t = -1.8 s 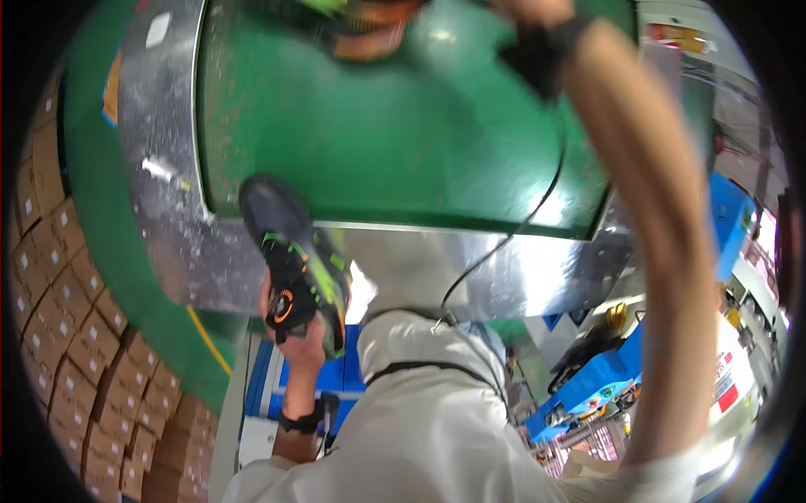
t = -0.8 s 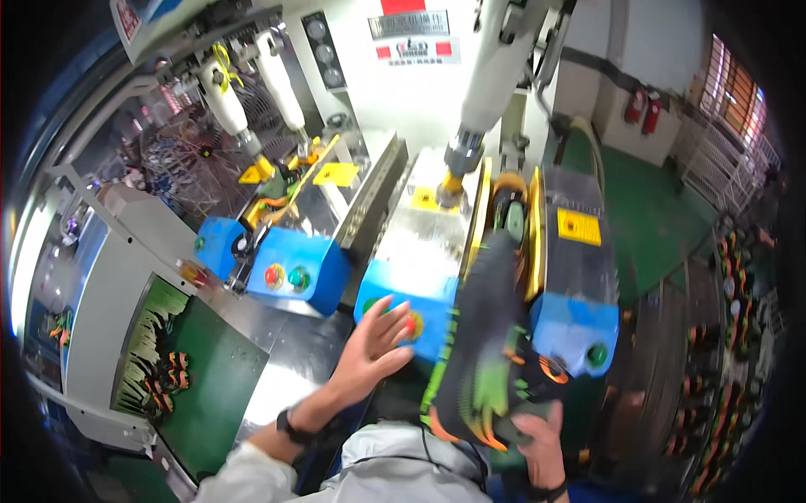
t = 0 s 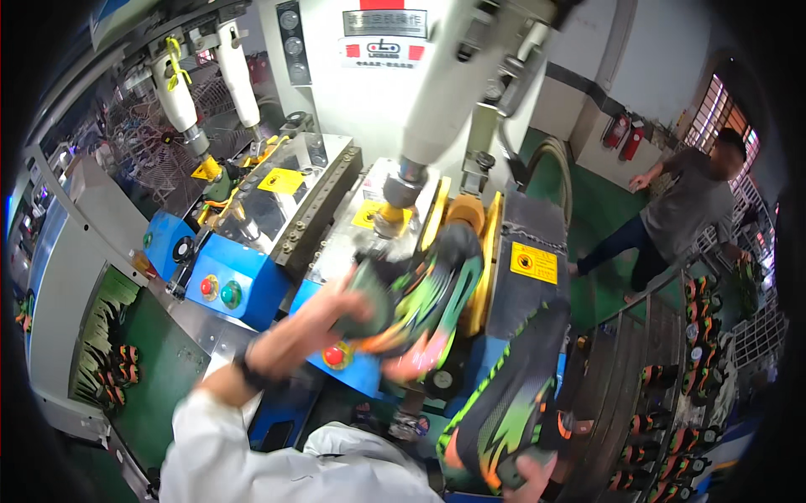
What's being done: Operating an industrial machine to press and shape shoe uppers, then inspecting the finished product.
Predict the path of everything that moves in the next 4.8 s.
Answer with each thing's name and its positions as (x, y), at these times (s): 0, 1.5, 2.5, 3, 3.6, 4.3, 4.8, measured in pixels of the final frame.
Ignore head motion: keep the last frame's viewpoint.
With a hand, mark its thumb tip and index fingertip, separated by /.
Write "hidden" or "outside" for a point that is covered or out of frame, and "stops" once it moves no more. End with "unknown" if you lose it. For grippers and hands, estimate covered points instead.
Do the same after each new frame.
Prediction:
black and green sneaker on a last: hidden hidden (202, 448) (198, 468) hidden hidden hidden
black and green sneaker on a last: (510, 402) (439, 258) hidden hidden hidden hidden hidden
black and green sneaker on a last: (422, 302) (239, 412) (184, 496) (183, 440) hidden outside outside
left hand: (358, 314)/(374, 281) (210, 426)/(218, 413) outside (168, 466)/(166, 438) outside outside (185, 463)/(184, 454)
right hand: (536, 448)/(546, 428) (267, 330)/(276, 298) (215, 468)/(213, 445) (207, 501)/(215, 476) unknown

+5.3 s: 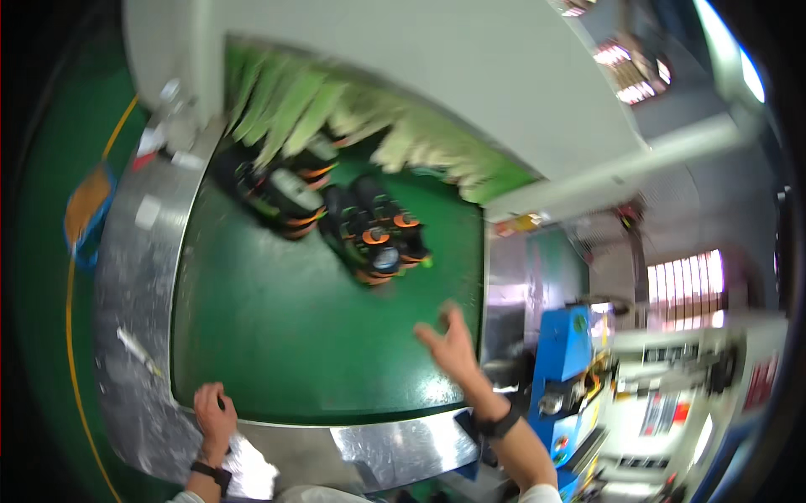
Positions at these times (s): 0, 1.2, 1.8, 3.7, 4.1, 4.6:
black and green sneaker on a last: (606, 376) (606, 376) (606, 376) (492, 361) (437, 417) (455, 424)
black and green sneaker on a last: hidden (463, 170) (504, 463) (588, 375) stops
left hand: (217, 394)/(216, 385) (217, 406)/(216, 402) (457, 486)/(455, 436) (486, 371)/(480, 355) (427, 439)/(405, 409) (441, 447)/(437, 413)
right hand: (427, 325)/(450, 300) (467, 202)/(479, 186) (486, 502)/(471, 487) (600, 382)/(598, 382) (598, 366)/(602, 371) (598, 368)/(601, 374)

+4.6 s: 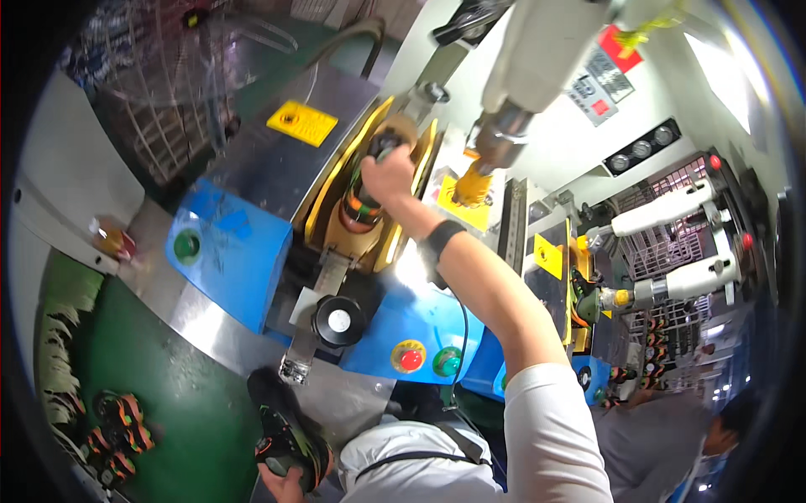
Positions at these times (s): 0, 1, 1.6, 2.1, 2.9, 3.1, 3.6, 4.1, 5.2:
black and green sneaker on a last: (583, 297) (583, 297) (583, 297) (583, 297) (583, 297) (583, 297) (584, 300) (452, 478) (378, 455)
black and green sneaker on a last: (290, 430) outside outside outside hidden hidden hidden outside hidden
black and green sneaker on a last: (371, 186) (399, 165) stops
black and green sneaker on a last: (111, 469) (111, 469) (111, 469) (171, 500) (554, 418) (577, 390) (588, 411) (574, 299) (584, 309)
left hand: (294, 470)/(260, 446) outside outside outside (538, 451)/(519, 410) (578, 342)/(564, 310) (588, 301)/(585, 282) outside/(429, 498) (379, 487)/(371, 464)
right hand: (367, 158)/(393, 152) (382, 472)/(369, 462) (146, 487)/(119, 462) (182, 502)/(173, 487) (555, 453)/(561, 436) (575, 432)/(574, 416) (597, 411)/(596, 399) (581, 288)/(578, 285) (455, 376)/(474, 339)

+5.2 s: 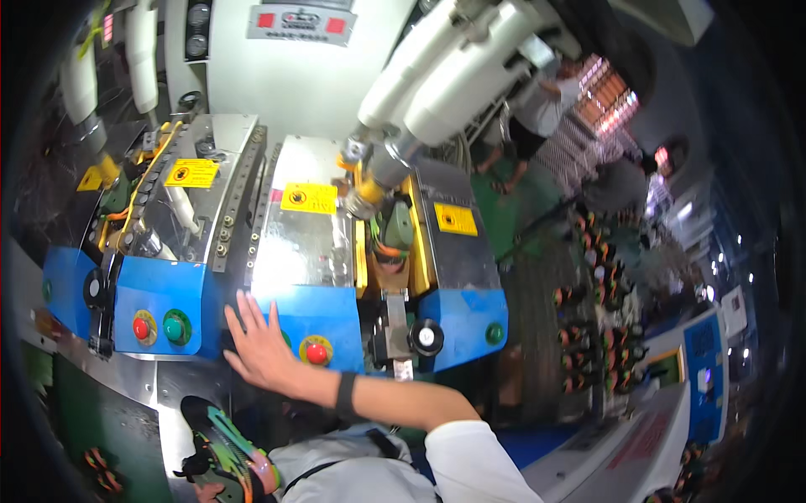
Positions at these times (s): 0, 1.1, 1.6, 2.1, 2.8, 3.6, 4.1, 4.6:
black and green sneaker on a last: (229, 455) outside outside outside hidden hidden hidden hidden
black sneaker with orange dial: hidden hidden hidden hidden hidden (121, 492) outside outside
black sneaker with orange dial: hidden hidden hidden hidden hidden (105, 474) (145, 502) hidden
left hand: (229, 485)/(223, 463) outside outside outside outside outside outside outside
right hand: (231, 356)/(230, 313) outside/(220, 495) outside outside outside (126, 470)/(122, 464) outside/(185, 496) outside

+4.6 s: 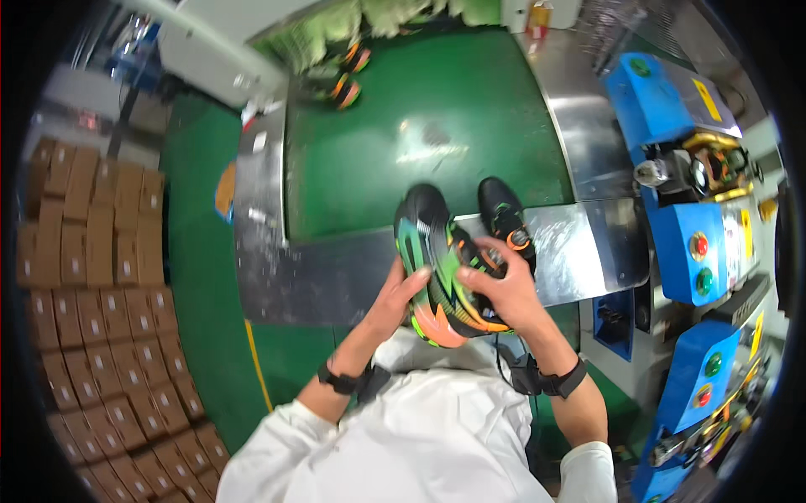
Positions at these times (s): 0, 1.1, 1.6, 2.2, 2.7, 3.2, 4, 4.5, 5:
black sneaker with orange dial: (438, 267) (416, 265) (414, 327) (456, 358) (469, 361) (470, 349) (476, 341) (481, 347) (482, 337)
left hand: (418, 272)/(417, 248) (356, 295)/(409, 256) (377, 280)/(447, 289) (368, 341)/(402, 263) unknown
right hand: (460, 271)/(472, 245) (470, 299)/(485, 224) (448, 360)/(431, 292) (452, 359)/(469, 321) (466, 367)/(466, 320) (478, 354)/(476, 318) (493, 346)/(497, 312) (487, 337)/(490, 306) (480, 311)/(488, 290)

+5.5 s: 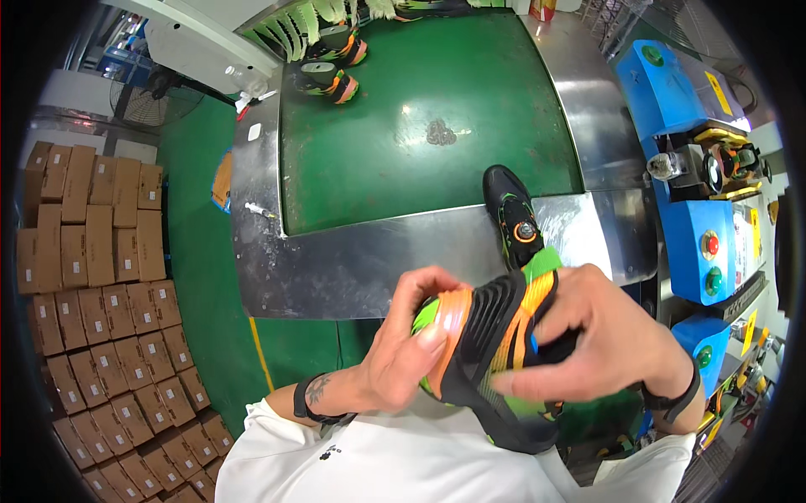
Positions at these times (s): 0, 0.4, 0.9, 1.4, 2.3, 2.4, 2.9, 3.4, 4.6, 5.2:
black sneaker with orange dial: (489, 352) (483, 356) (483, 345) (474, 319) (479, 321) (478, 321) (473, 297) (453, 322) (433, 240) (371, 249)
left hand: (437, 328)/(451, 281) (439, 353)/(445, 284) (437, 324)/(438, 268) (436, 280)/(435, 232) (444, 296)/(448, 236) (440, 309)/(444, 238) (444, 252)/(440, 206) (409, 338)/(390, 224) (379, 327)/(369, 259) (364, 309)/(340, 285)
right hand: (517, 376)/(531, 350) (491, 384)/(503, 370) (483, 371)/(496, 361) (471, 334)/(479, 324) (478, 345)/(482, 338) (481, 353)/(481, 340) (478, 302)/(482, 300) (458, 312)/(501, 214) (374, 319)/(352, 297) (521, 250)/(546, 229)

